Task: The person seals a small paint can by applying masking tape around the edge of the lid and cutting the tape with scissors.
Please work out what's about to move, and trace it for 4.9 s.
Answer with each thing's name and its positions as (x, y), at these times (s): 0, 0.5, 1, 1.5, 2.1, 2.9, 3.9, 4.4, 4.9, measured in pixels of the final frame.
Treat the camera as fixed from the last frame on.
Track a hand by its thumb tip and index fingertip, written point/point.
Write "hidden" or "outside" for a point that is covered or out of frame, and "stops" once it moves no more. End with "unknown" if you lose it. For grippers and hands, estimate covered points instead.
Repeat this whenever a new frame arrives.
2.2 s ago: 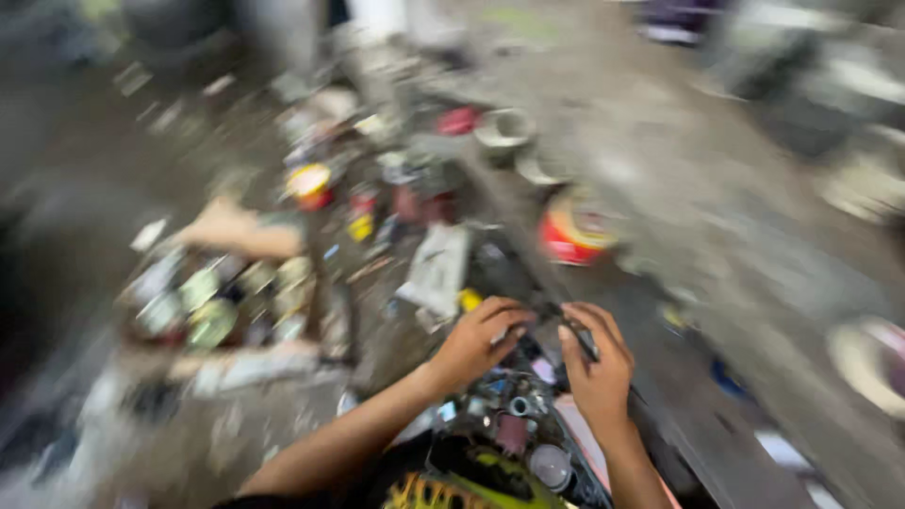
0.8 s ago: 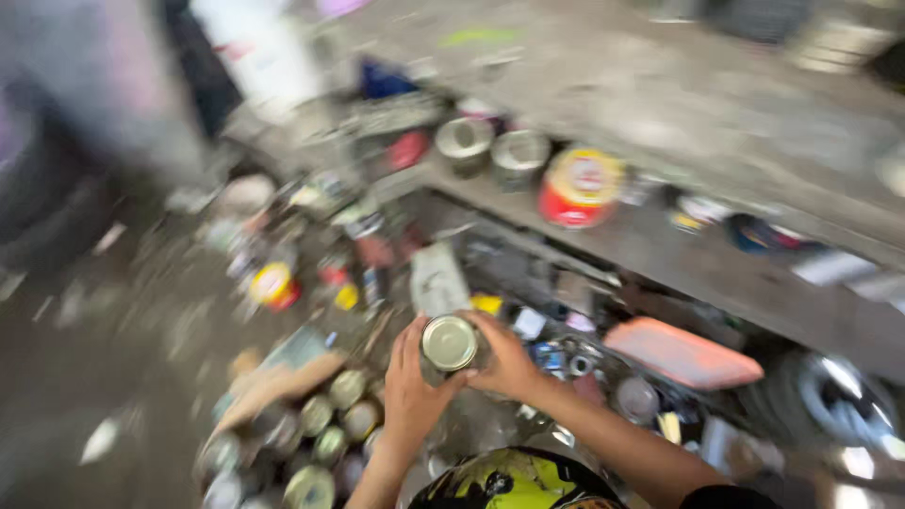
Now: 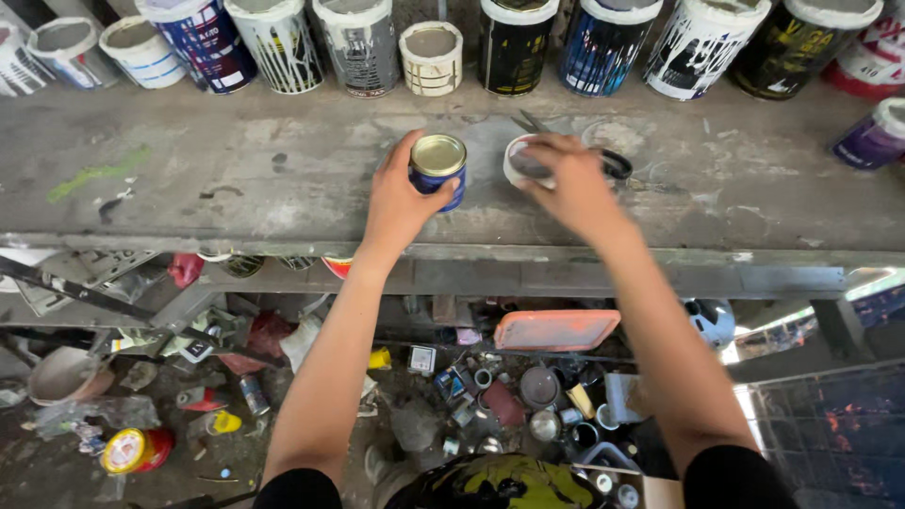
roll of masking tape: (527, 161) (501, 149) (502, 160) (514, 149) (515, 152) (512, 153) (508, 157) (504, 145) (504, 143)
left hand: (454, 184)/(421, 131) (477, 188)/(468, 152) (468, 169)/(458, 163) (451, 182)/(436, 174) (450, 175)/(433, 166) (458, 183)/(427, 95) (477, 194)/(422, 92) (442, 206)/(437, 106) (476, 196)/(402, 105)
right hand: (521, 188)/(523, 152) (510, 198)/(515, 183) (492, 205)/(506, 184) (479, 172)/(503, 171) (477, 167)/(502, 178) (492, 191)/(501, 179) (501, 192)/(502, 169) (481, 185)/(505, 173) (485, 180)/(495, 165)

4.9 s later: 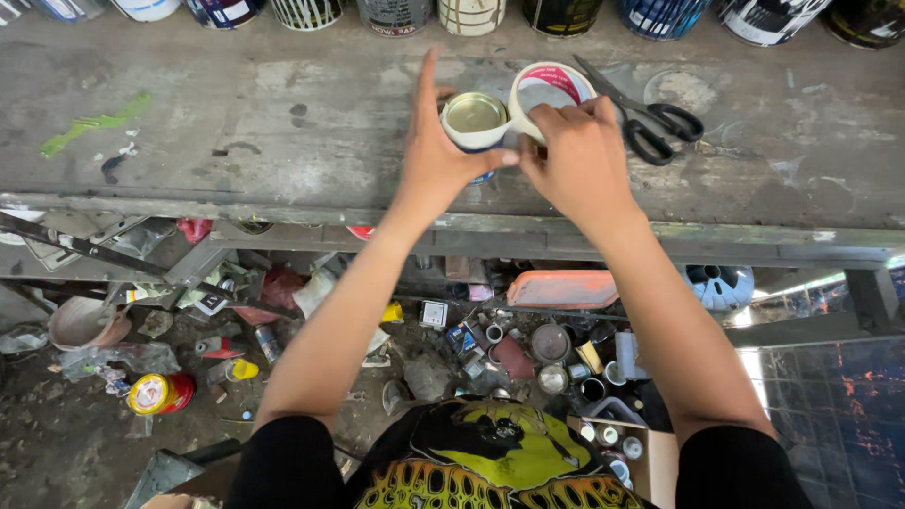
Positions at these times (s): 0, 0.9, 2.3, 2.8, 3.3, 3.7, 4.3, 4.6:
small blue paint can: (474, 131) (461, 137) (447, 137) (431, 131) (435, 137) (438, 133) (437, 129) (444, 132)
roll of masking tape: (552, 99) (537, 105) (524, 98) (507, 105) (511, 97) (508, 104) (506, 83) (507, 77)
left hand: (512, 161)/(427, 52) (492, 176)/(421, 54) (464, 163)/(411, 49) (468, 155)/(375, 52) (448, 167)/(408, 60) (460, 166)/(409, 59) (445, 169)/(441, 57) (437, 181)/(460, 48)
right hand: (524, 143)/(536, 125) (500, 146)/(524, 134) (493, 143)/(520, 135) (480, 149)/(496, 140) (478, 142)/(507, 132) (481, 144)/(499, 131) (488, 132)/(500, 114) (496, 132)/(504, 109)

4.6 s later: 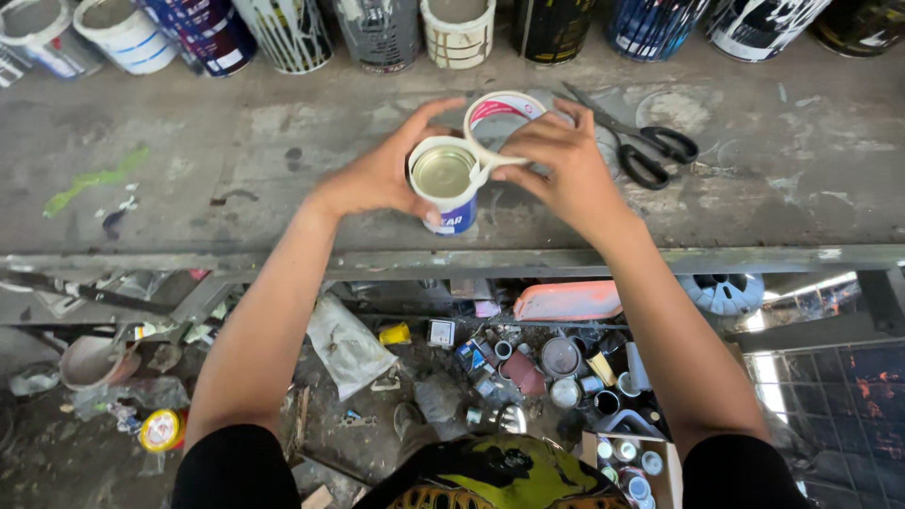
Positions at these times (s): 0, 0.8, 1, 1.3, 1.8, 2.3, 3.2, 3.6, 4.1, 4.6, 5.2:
small blue paint can: (445, 182) (447, 186) (449, 187) (454, 191) (458, 190) (458, 192) (455, 196) (454, 196) (453, 195) (457, 197) (444, 202)
roll of masking tape: (506, 129) (501, 124) (503, 126) (505, 131) (507, 128) (506, 128) (500, 134) (499, 139) (499, 145) (500, 114) (494, 128)
black-handled scissors: (633, 140) (631, 141) (654, 117) (697, 104) (610, 95) (552, 111) (510, 152) (502, 159) (488, 164) (705, 63) (621, 149)
left hand: (439, 229)/(460, 102) (441, 239)/(473, 111) (445, 238)/(478, 110) (450, 239)/(482, 111) (453, 240)/(484, 108) (456, 240)/(485, 107) (448, 248)/(482, 108) (449, 249)/(482, 105) (447, 248)/(482, 109) (448, 248)/(485, 107) (437, 253)/(473, 120)
right hand: (496, 181)/(504, 159) (644, 174)/(671, 140) (684, 163)/(719, 109) (773, 142)/(763, 33) (703, 114)/(651, 42) (671, 49)/(635, 21) (641, 82)/(610, 61) (623, 94)/(598, 71) (588, 114)/(565, 92) (687, 137)/(703, 97) (522, 183)/(523, 142)

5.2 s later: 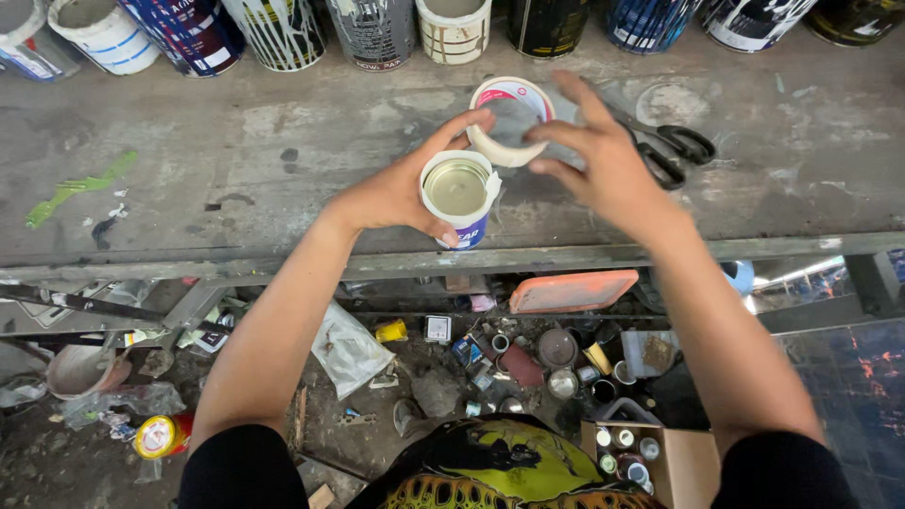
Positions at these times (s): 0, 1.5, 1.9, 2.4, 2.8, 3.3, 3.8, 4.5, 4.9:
small blue paint can: (458, 198) (473, 179) (473, 177) (458, 165) (464, 153) (461, 155) (472, 148) (478, 155) (482, 151)
roll of masking tape: (511, 120) (581, 135) stops
left hand: (453, 251)/(485, 112) (470, 229)/(457, 118) (475, 230)/(461, 116) (466, 213)/(414, 130) (471, 208)/(479, 174) (471, 196)/(478, 165) (471, 187)/(468, 154) (467, 174)/(473, 151) (482, 172)/(478, 148)
right hand: (535, 176)/(536, 134) (495, 207)/(501, 193) (492, 208)/(489, 181) (459, 195)/(461, 170) (492, 186)/(498, 171) (489, 189)/(489, 160) (483, 181)/(487, 148) (495, 167)/(493, 152) (510, 163)/(512, 142)

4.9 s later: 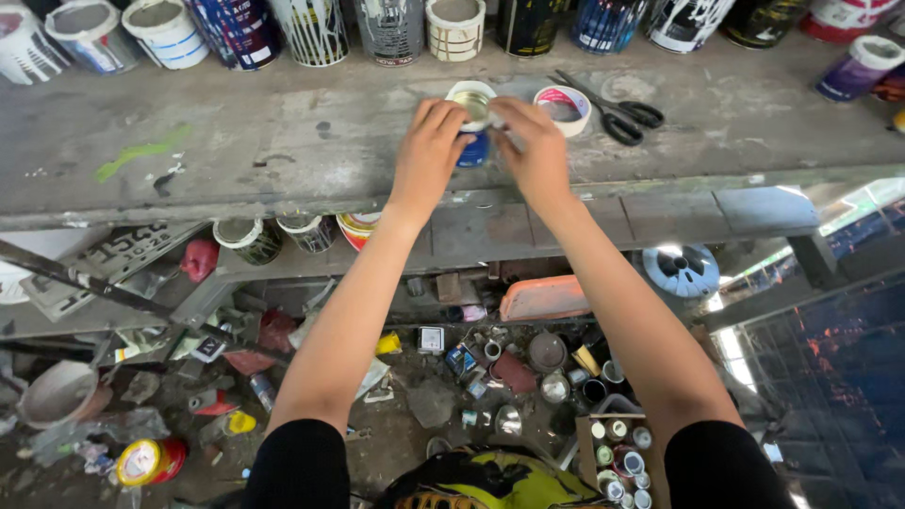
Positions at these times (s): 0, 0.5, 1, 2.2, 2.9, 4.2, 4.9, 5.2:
small blue paint can: (471, 123) (473, 124) (463, 116) (464, 133) stops
left hand: (472, 142)/(467, 119) (475, 147)/(463, 120) (470, 149)/(469, 121) (452, 149)/(447, 113) (468, 146)/(460, 123) (472, 147)/(471, 122) (472, 161)/(456, 136) (477, 151)/(453, 129)
right hand: (496, 134)/(495, 114) (495, 137)/(491, 115) (478, 138)/(471, 117) (466, 144)/(463, 128) (480, 136)/(477, 121) (494, 136)/(488, 118) (481, 149)/(473, 130) (480, 144)/(474, 125)

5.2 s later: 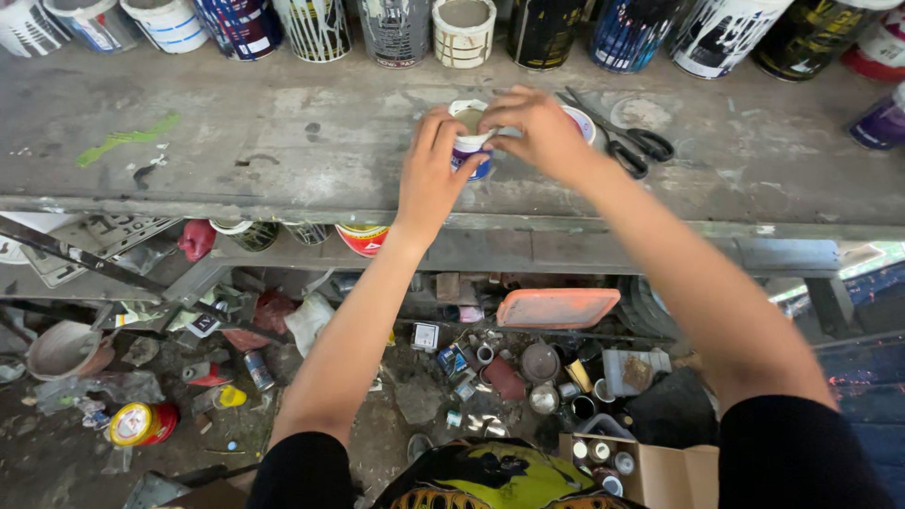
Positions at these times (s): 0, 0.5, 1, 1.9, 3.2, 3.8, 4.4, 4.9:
small blue paint can: (471, 139) (508, 136) (858, 172) outside hidden hidden hidden hidden
red paint can with gold lid: hidden hidden hidden hidden outside outside (461, 168) (498, 94)
left hand: (485, 158)/(462, 133) (509, 165)/(486, 101) (818, 205)/(845, 122) (901, 208)/outside outside outside (468, 225)/(414, 117) (490, 132)/(473, 25)
right hand: (490, 151)/(484, 131) (510, 161)/(535, 115) (821, 182)/(894, 152) outside outside outside (474, 228)/(492, 141) (493, 139)/(523, 76)

